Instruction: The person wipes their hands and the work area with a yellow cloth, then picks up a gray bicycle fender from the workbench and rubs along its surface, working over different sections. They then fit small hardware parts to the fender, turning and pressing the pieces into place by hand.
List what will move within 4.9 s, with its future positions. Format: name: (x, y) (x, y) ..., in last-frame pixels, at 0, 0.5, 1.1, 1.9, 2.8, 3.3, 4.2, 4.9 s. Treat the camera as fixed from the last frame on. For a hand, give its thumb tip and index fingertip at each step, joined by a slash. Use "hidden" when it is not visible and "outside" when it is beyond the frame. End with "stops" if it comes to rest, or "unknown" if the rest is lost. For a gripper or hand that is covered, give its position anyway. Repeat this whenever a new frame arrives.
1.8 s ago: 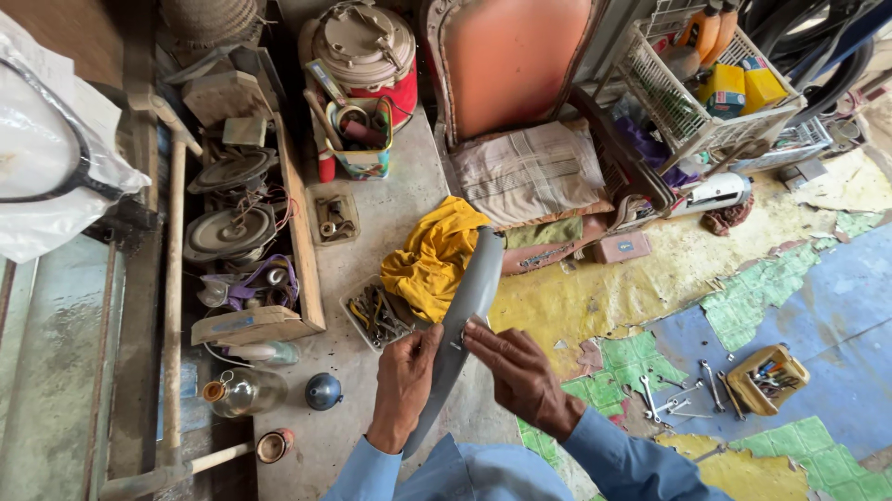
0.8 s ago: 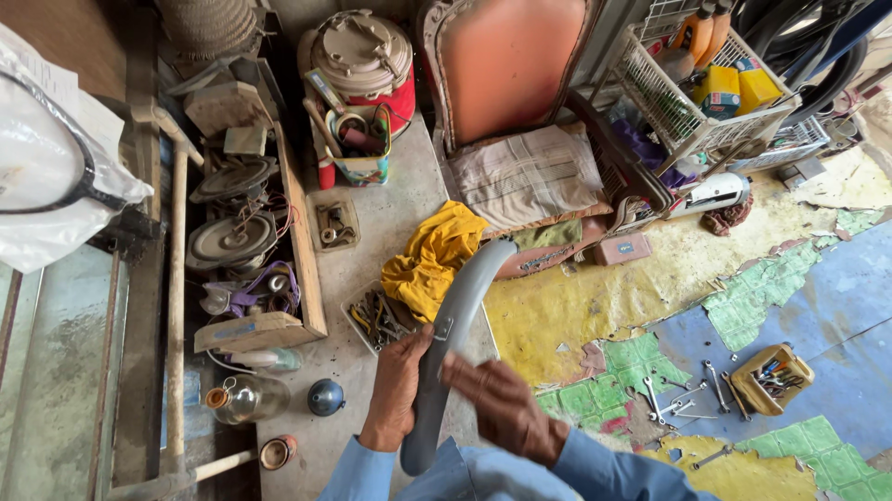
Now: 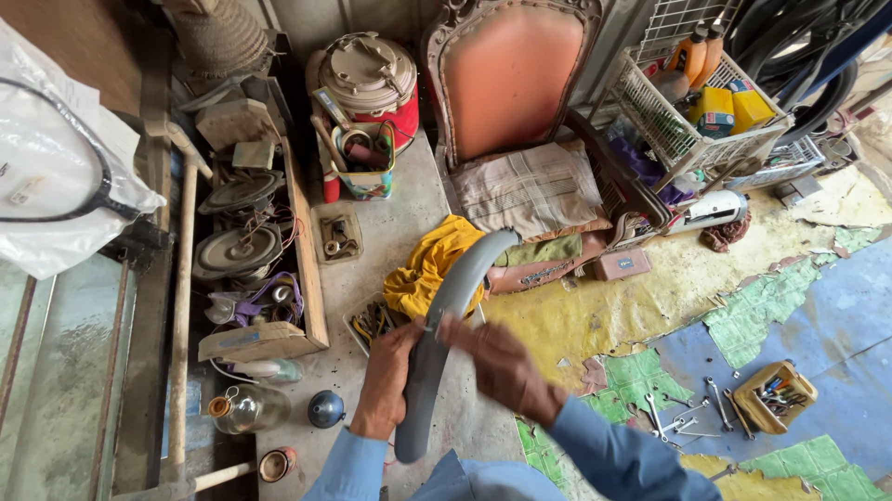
gray bicycle fender: (436, 331) (426, 275) (430, 275) (445, 267) (451, 277) (446, 283) (436, 290) (432, 285)
left hand: (421, 321)/(436, 330) (409, 265)/(410, 294) (413, 274)/(401, 310) (429, 290)/(412, 312) (438, 299)/(415, 319) (436, 295)/(420, 321) (417, 292)/(425, 301) (410, 295)/(426, 294)
right hand: (484, 336)/(453, 312) (482, 252)/(457, 222) (479, 257)/(458, 229) (482, 290)/(444, 267) (491, 280)/(458, 241) (489, 286)/(456, 262) (480, 307)/(450, 291) (483, 306)/(445, 292)

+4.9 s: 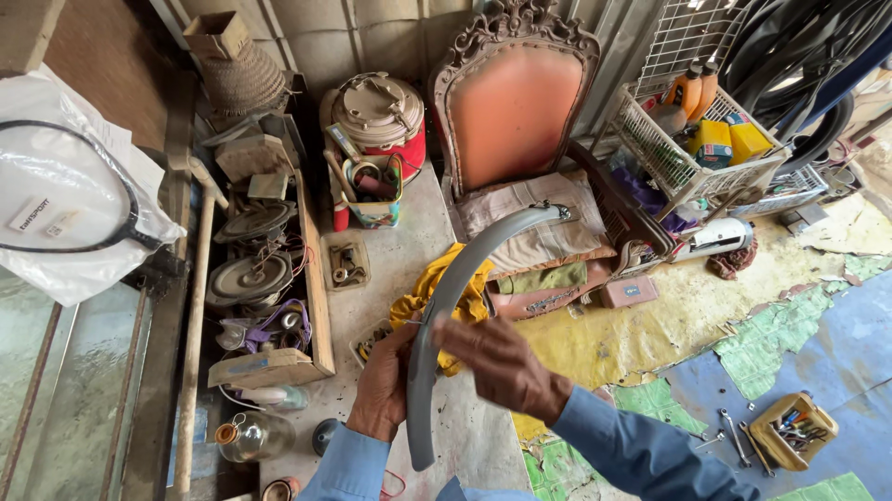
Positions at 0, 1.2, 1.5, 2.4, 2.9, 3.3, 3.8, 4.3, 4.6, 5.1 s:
gray bicycle fender: (433, 315) (439, 324) (443, 324) (457, 326) (470, 327) (477, 312) (471, 323) (464, 319) (456, 326) (451, 325)
left hand: (412, 324)/(427, 323) (420, 325)/(430, 335) (426, 325)/(425, 348) (447, 335)/(429, 363) (456, 349)/(436, 366) (461, 349)/(438, 364) (456, 347)/(436, 368) (449, 337)/(436, 365) (443, 334)/(433, 368) (430, 332)/(434, 351)
right hand: (483, 336)/(445, 322) (489, 322)/(456, 303) (492, 314)/(465, 292) (494, 325)/(459, 305) (500, 317)/(466, 293) (503, 334)/(464, 315) (505, 315)/(476, 291) (501, 330)/(467, 315) (501, 327)/(470, 309) (506, 314)/(481, 292)

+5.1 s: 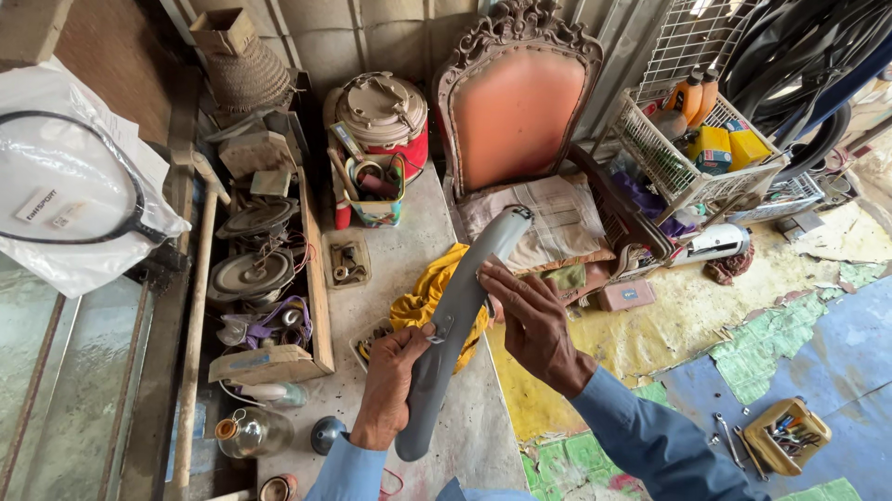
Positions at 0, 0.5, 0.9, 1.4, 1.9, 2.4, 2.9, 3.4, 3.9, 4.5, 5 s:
gray bicycle fender: (450, 323) (443, 324) (444, 320) (437, 335) (414, 357) (373, 392) (396, 422) (458, 395) (449, 407) (447, 394) (455, 412)
small strip of sandpaper: (491, 263) hidden hidden hidden hidden hidden (442, 468) stops
small dark bolt: hidden hidden hidden hidden hidden hidden hidden (473, 326) (464, 373) (461, 370) (453, 389)
left hand: (429, 329)/(433, 348) (419, 336)/(433, 335) (415, 338)/(431, 343) (411, 348)/(426, 355) (390, 375)/(400, 378) (347, 413)/(341, 440) (365, 471)/(371, 483) (428, 454)/(424, 447) (442, 374)/(455, 379) (442, 378)/(449, 384) (436, 398)/(439, 386)
right hand: (505, 312)/(480, 290) (498, 328)/(468, 311) (491, 335)/(461, 326) (492, 321)/(466, 300) (480, 348)/(454, 326) (455, 428)/(434, 407) (436, 393)/(424, 380) (467, 369)/(448, 357) (452, 420)/(437, 389) (460, 377)/(459, 358) (463, 393)/(458, 380)

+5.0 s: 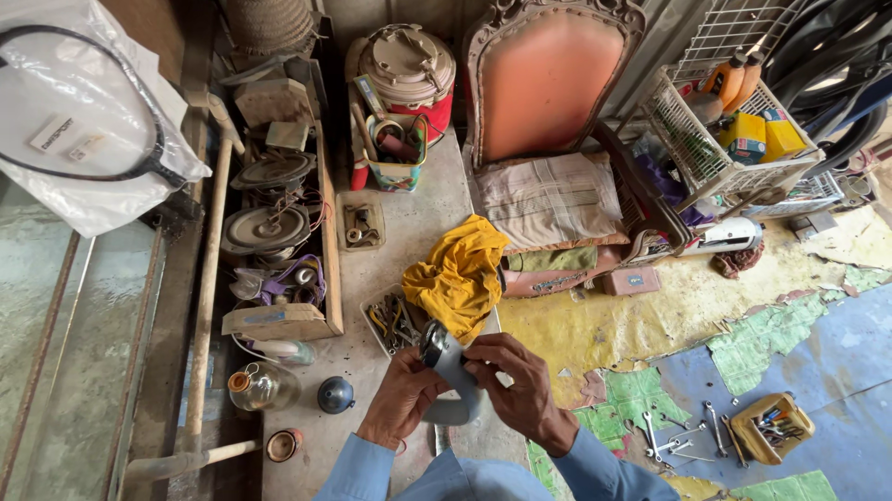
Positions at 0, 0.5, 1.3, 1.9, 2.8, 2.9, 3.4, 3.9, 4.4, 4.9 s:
gray bicycle fender: (461, 383) (440, 386) (434, 373) (429, 371) (425, 368) (423, 367) (425, 367) (420, 366) (422, 375) (424, 390)
small dark bolt: (464, 360) (442, 367) (438, 361) (433, 357) (430, 358) (429, 357) (430, 355) (426, 357) (427, 366) (460, 343)
left hand: (443, 367)/(447, 356) (430, 373)/(432, 362) (427, 365)/(431, 355) (415, 360)/(418, 353) (414, 362)/(420, 357) (415, 362)/(423, 357) (415, 363)/(424, 357) (406, 361)/(414, 354) (399, 367)/(391, 395) (364, 389)/(370, 399)
right hand: (474, 365)/(470, 352) (448, 374)/(446, 361) (446, 363)/(441, 355) (443, 362)/(436, 348) (438, 361)/(428, 351) (438, 358)/(429, 349) (439, 358)/(428, 348) (435, 360)/(426, 351) (437, 369)/(428, 360) (469, 348)/(464, 338)

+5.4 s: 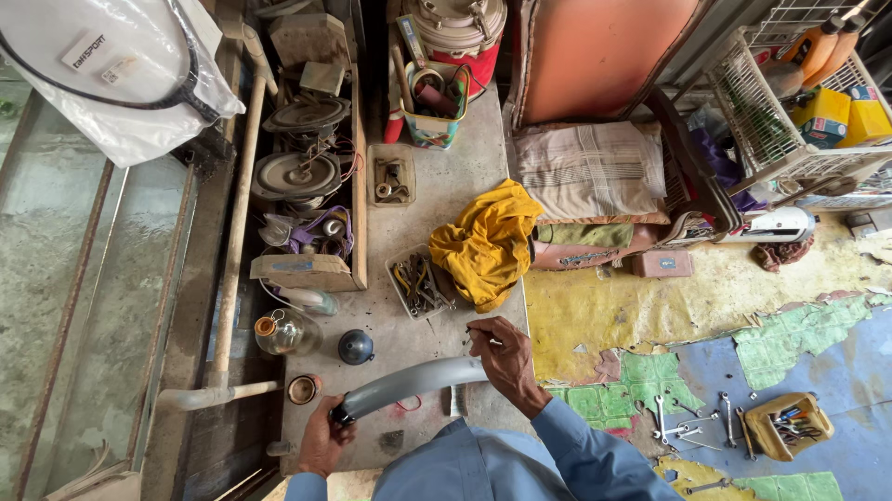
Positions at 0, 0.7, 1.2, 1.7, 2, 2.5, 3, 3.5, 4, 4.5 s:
small dark bolt: (468, 330) (462, 335) (472, 320) (457, 317) (457, 314) (462, 315) (466, 311) (463, 314) (468, 311) (475, 307)
left hand: (341, 383)/(345, 398) (362, 365)/(380, 375) (444, 306)/(451, 286) (450, 314)/(445, 288) (448, 304)/(449, 287) (450, 312)/(444, 292) (454, 309)/(449, 288) (452, 305)/(450, 292) (457, 308)/(454, 292) (468, 318)/(466, 301)
right hand: (478, 336)/(471, 328) (470, 341)/(463, 330) (482, 326)/(477, 315) (469, 323)/(461, 311) (471, 323)/(462, 308) (472, 322)/(465, 308) (473, 317)/(467, 304) (474, 319)/(463, 313) (480, 313)/(471, 311) (488, 308)/(478, 305)

